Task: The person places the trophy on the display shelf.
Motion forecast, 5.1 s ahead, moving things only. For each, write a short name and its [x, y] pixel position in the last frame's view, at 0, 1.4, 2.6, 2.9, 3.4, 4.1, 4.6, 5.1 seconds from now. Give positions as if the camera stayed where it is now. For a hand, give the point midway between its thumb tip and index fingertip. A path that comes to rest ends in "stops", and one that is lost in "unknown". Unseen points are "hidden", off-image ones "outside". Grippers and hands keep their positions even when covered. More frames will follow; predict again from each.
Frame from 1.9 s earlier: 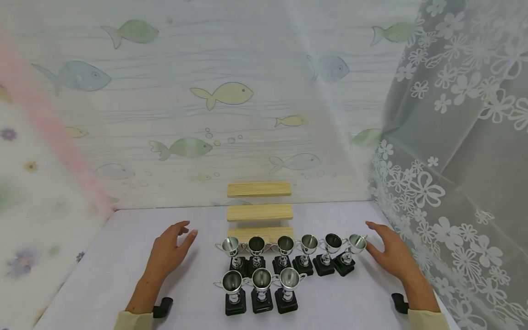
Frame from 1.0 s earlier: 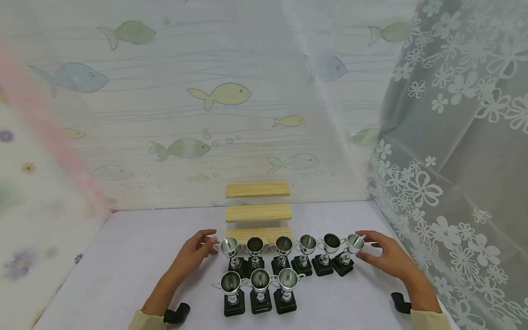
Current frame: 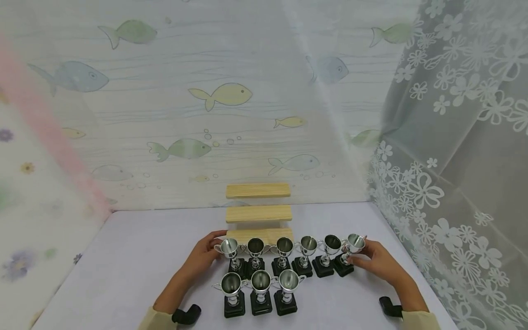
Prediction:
small silver trophy with black base: [349, 255] [354, 241] [344, 198] [336, 191] [322, 181] [303, 173] [287, 172] [270, 172]
right hand: [343, 254] [350, 240] [341, 200] [335, 193] [322, 183] [303, 174] [285, 174] [269, 174]

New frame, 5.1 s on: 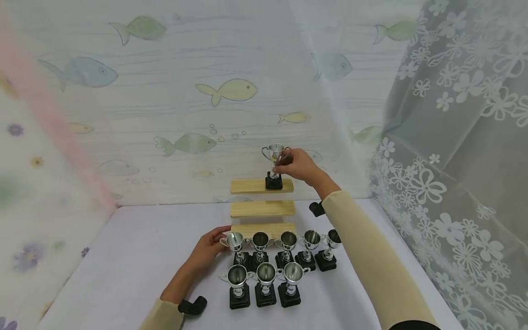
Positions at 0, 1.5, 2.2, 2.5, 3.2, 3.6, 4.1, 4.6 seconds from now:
small silver trophy with black base: [275, 168] [246, 168] [243, 173] stops
right hand: [273, 169] [243, 169] [240, 175] [241, 174] [262, 177] [274, 179] [293, 187] [318, 200]

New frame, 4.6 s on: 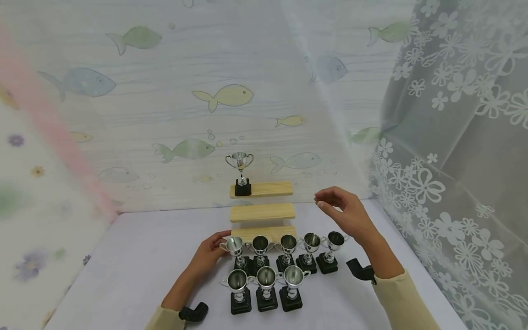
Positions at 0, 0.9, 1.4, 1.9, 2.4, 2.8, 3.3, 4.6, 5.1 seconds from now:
small silver trophy with black base: [331, 253] [331, 253] [331, 253] [332, 253] [333, 249] [335, 238] [340, 215] [319, 179] [308, 176]
right hand: [314, 200] [330, 227] [325, 238] [328, 252] [329, 249] [333, 238] [338, 215] [317, 180] [306, 177]

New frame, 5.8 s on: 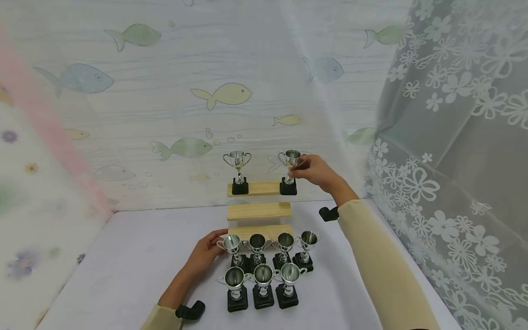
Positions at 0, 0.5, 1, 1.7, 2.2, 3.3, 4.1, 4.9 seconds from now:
small silver trophy with black base: [290, 172] [279, 172] [270, 172] [264, 173] stops
right hand: [288, 173] [277, 173] [268, 172] [263, 173] [259, 173] [265, 167] [300, 188] [313, 226]

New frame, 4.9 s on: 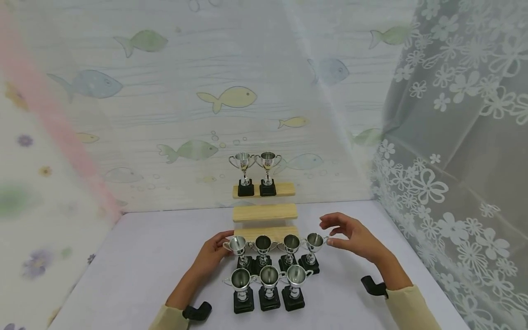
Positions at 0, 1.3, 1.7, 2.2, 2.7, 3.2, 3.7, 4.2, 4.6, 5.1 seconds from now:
small silver trophy with black base: [311, 254] [311, 253] [311, 252] [314, 249] [321, 236] [328, 210] [323, 194] [318, 183] [312, 176] [304, 173]
right hand: [321, 230] [308, 254] [308, 254] [313, 251] [319, 238] [324, 212] [321, 195] [315, 184] [309, 179] [302, 174]

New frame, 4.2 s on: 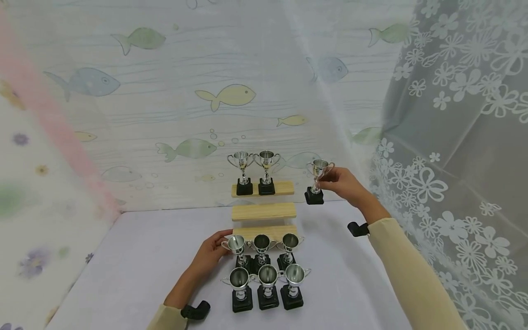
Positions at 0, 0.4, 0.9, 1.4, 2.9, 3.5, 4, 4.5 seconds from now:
small silver trophy with black base: [317, 182] [311, 175] [303, 172] [294, 174] [286, 174] stops
right hand: [314, 183] [308, 178] [301, 173] [292, 174] [284, 174] [294, 180] [302, 199] [307, 225]

